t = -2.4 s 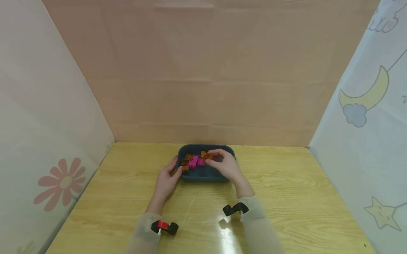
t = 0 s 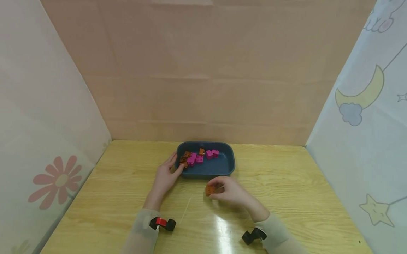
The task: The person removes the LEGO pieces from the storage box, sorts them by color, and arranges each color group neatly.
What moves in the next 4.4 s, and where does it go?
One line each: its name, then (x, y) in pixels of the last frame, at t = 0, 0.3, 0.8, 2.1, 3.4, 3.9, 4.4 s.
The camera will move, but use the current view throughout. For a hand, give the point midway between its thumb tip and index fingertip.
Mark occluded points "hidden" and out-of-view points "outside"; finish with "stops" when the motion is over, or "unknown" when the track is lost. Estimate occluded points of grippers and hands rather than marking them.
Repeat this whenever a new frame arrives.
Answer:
right hand: (211, 194) (211, 197) (211, 198) (213, 197) (189, 164) stops

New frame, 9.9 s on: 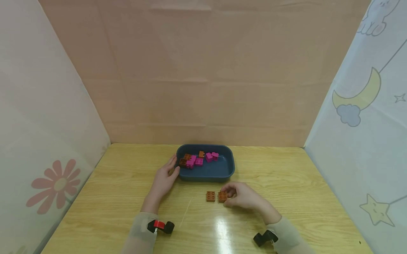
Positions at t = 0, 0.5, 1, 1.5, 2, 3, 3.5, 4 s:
right hand: (226, 201) (224, 200) (224, 201) (223, 201) (223, 200) (227, 195) (216, 171) (205, 153)

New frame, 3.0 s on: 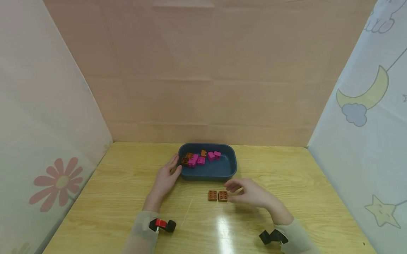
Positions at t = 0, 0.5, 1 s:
right hand: (229, 195) (218, 171) (208, 153)

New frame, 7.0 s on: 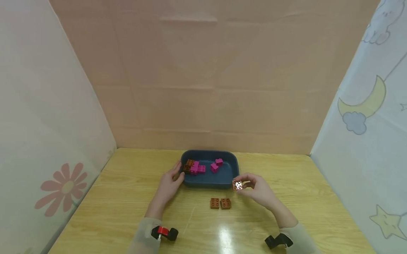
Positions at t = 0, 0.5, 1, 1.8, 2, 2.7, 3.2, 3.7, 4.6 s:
brown square LEGO brick: (237, 186) (240, 198) (236, 202) (236, 202) (237, 203) (237, 203) (236, 203) (236, 203) hidden
right hand: (238, 188) (241, 202) (236, 206) (235, 206) (235, 206) (236, 204) (240, 203) (241, 198) (191, 170)

